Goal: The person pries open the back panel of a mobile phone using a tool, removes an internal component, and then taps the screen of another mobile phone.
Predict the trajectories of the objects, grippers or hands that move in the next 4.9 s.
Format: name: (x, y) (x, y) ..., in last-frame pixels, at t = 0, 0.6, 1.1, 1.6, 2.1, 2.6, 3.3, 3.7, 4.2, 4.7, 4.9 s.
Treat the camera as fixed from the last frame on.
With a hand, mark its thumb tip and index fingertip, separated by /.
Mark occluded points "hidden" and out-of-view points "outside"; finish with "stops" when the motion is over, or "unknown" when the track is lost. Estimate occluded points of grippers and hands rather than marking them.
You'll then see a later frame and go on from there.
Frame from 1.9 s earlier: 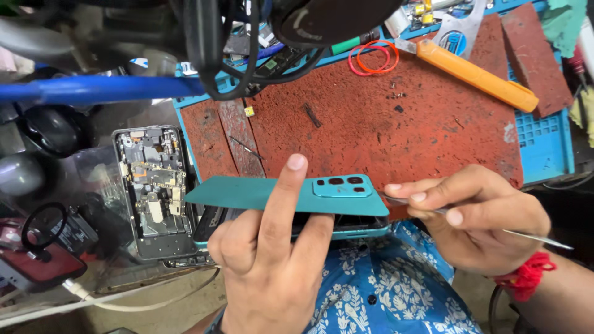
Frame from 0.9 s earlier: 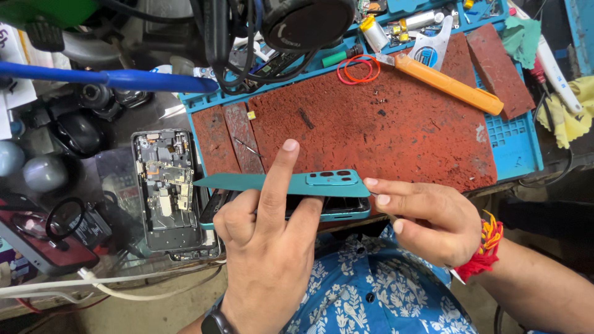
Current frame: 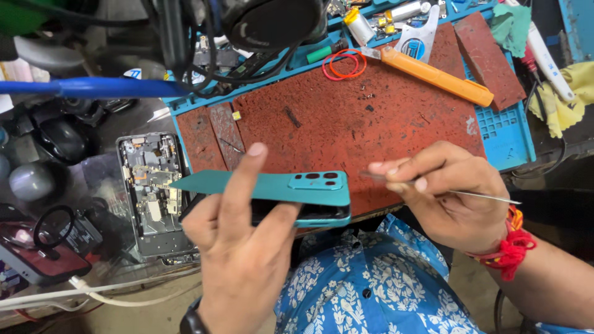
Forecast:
teal smartphone with back panel: (267, 195) (292, 201) (279, 202) (280, 202) (279, 201) (295, 204) (298, 191) (295, 191) (300, 192) stops
thin metal pry tool: (441, 190) (405, 98) stops
left hand: (288, 216)/(300, 205) (298, 230)/(318, 213) (308, 226)/(316, 220) (309, 223)/(314, 220) (309, 222)/(316, 218) (312, 231)/(325, 218) (324, 222)/(339, 212) (332, 219)/(332, 219) (329, 225)/(333, 223) stops
right hand: (400, 183)/(424, 176) (389, 217)/(385, 146) (356, 227)/(333, 185) (368, 226)/(335, 189) (370, 220)/(331, 184) (383, 241)/(350, 194) (360, 251)/(352, 179) (363, 228)/(350, 180) (372, 231)/(375, 202) (372, 228)/(374, 204) (375, 227)/(378, 204)

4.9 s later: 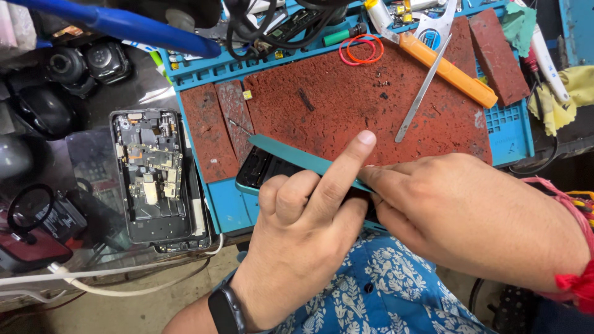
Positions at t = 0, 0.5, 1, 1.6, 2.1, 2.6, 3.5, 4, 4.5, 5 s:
teal smartphone with back panel: (316, 179) (328, 189) (331, 190) (333, 186) (322, 181) stops
left hand: (348, 215)/(354, 211) (345, 215)/(344, 217) (351, 212)/(350, 211) (352, 214)/(349, 213) (353, 215)/(349, 218) (353, 217)/(350, 220) (353, 217)/(351, 219) (351, 216)/(351, 217) (350, 218)/(349, 219) (350, 219)/(354, 217)
right hand: (389, 218)/(392, 195) (525, 219)/(493, 160) (409, 226)/(394, 173) (405, 232)/(399, 163) (397, 218)/(378, 185) (397, 219)/(393, 196) (399, 218)/(368, 167) (396, 218)/(366, 164) (394, 218)/(368, 165) (390, 221)/(373, 173)

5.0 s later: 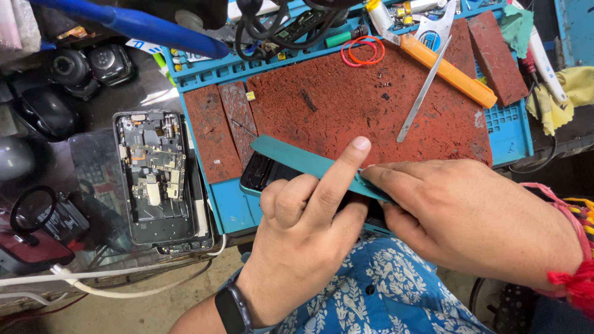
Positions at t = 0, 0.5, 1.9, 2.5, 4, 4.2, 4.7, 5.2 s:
teal smartphone with back panel: (321, 181) (320, 181) (334, 179) (325, 178) (335, 181) stops
left hand: (350, 215)/(354, 213) (351, 214)/(359, 205) (312, 203)/(329, 184) (308, 206)/(324, 186) (305, 203)/(323, 184) (304, 204)/(322, 187) (304, 205)/(319, 190) (305, 205)/(319, 193)
right hand: (389, 217)/(372, 171) (387, 216)/(386, 189) (384, 212)/(371, 171) (388, 211)/(373, 175) (402, 210)/(364, 165) (401, 209)/(361, 164) (405, 209)/(361, 166) (408, 210)/(366, 164)

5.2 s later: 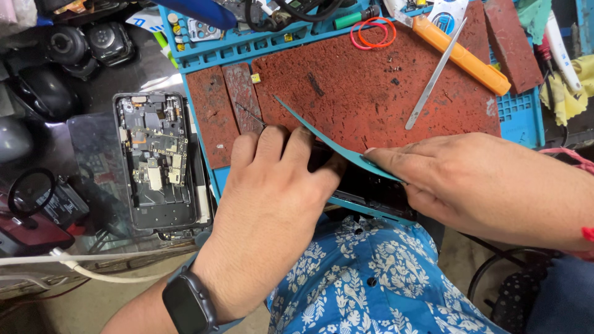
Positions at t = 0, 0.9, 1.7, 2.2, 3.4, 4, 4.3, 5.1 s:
left hand: (312, 191)/(327, 179) (310, 191)/(332, 172) (314, 190)/(335, 164) (311, 188)/(337, 157) (312, 187)/(337, 154) (311, 188)/(339, 151) (314, 188)/(339, 151) (311, 191)/(336, 163)
right hand: (417, 198)/(374, 150) (416, 196)/(374, 151) (401, 192)/(379, 152) (399, 191)/(379, 151) (397, 189)/(380, 149) (398, 188)/(381, 149) (397, 189)/(380, 149) (411, 196)/(382, 157)

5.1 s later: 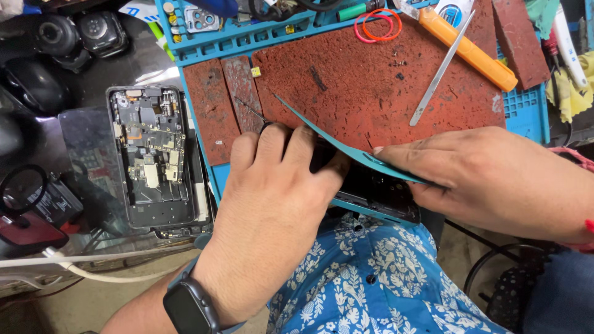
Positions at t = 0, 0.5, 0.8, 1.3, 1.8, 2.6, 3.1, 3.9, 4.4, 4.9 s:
teal smartphone with back panel: (345, 162) (344, 162) (340, 169) (341, 157) (341, 159) (361, 154) stops
thin metal pry tool: (442, 69) (442, 69) (442, 69) (442, 69) (442, 78) (518, 215) (490, 200) (473, 236) (455, 249) (486, 205)
left hand: (315, 188)/(341, 159) (315, 189)/(339, 161) (290, 190)/(329, 170) (294, 184)/(322, 167) (294, 180)/(331, 161) (322, 171)/(336, 165) (318, 168)/(329, 167) (317, 171)/(328, 169) (321, 169)/(331, 167) (316, 169)/(330, 165)
right hand: (417, 193)/(387, 152) (417, 198)/(384, 155) (455, 230)/(409, 169) (477, 119)/(492, 85) (469, 89)/(471, 43) (525, 207)/(523, 181) (455, 188)/(466, 181) (444, 196)/(449, 195) (439, 209)/(439, 199) (448, 195)/(448, 183)

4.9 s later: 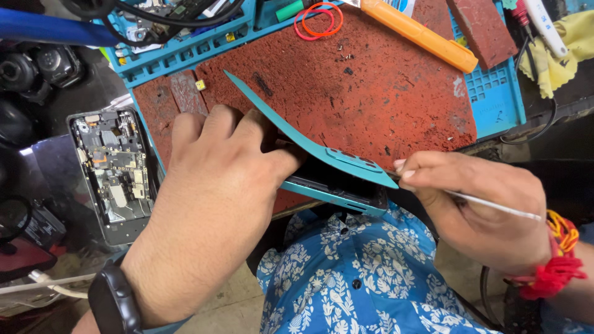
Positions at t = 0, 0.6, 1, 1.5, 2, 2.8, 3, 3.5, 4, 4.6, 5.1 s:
teal smartphone with back panel: (308, 158) (306, 158) (306, 157) (307, 157) (307, 156) (308, 157) (307, 156) (308, 155) (295, 161) (301, 160) (306, 162)
thin metal pry tool: (464, 197) (428, 244) (430, 247) (430, 248) (429, 247) (431, 238) (428, 238) (430, 238) (484, 120) (395, 78) (395, 78)
left hand: (262, 182)/(280, 175) (263, 182)/(278, 178) (264, 183)/(279, 176) (263, 183)/(283, 174) (266, 185)/(281, 177) (265, 185)/(282, 176) (265, 184)/(282, 175) (265, 183)/(285, 174) (249, 190)/(286, 170) (271, 186)/(291, 163) (274, 186)/(299, 153)
right hand: (414, 192)/(409, 180) (400, 209)/(399, 194) (403, 208)/(398, 193) (402, 207)/(397, 196) (402, 205)/(396, 196) (400, 200)/(402, 189) (399, 201)/(399, 191) (401, 203)/(400, 195) (447, 146)/(473, 84) (378, 236)/(358, 144) (375, 193)/(346, 146)

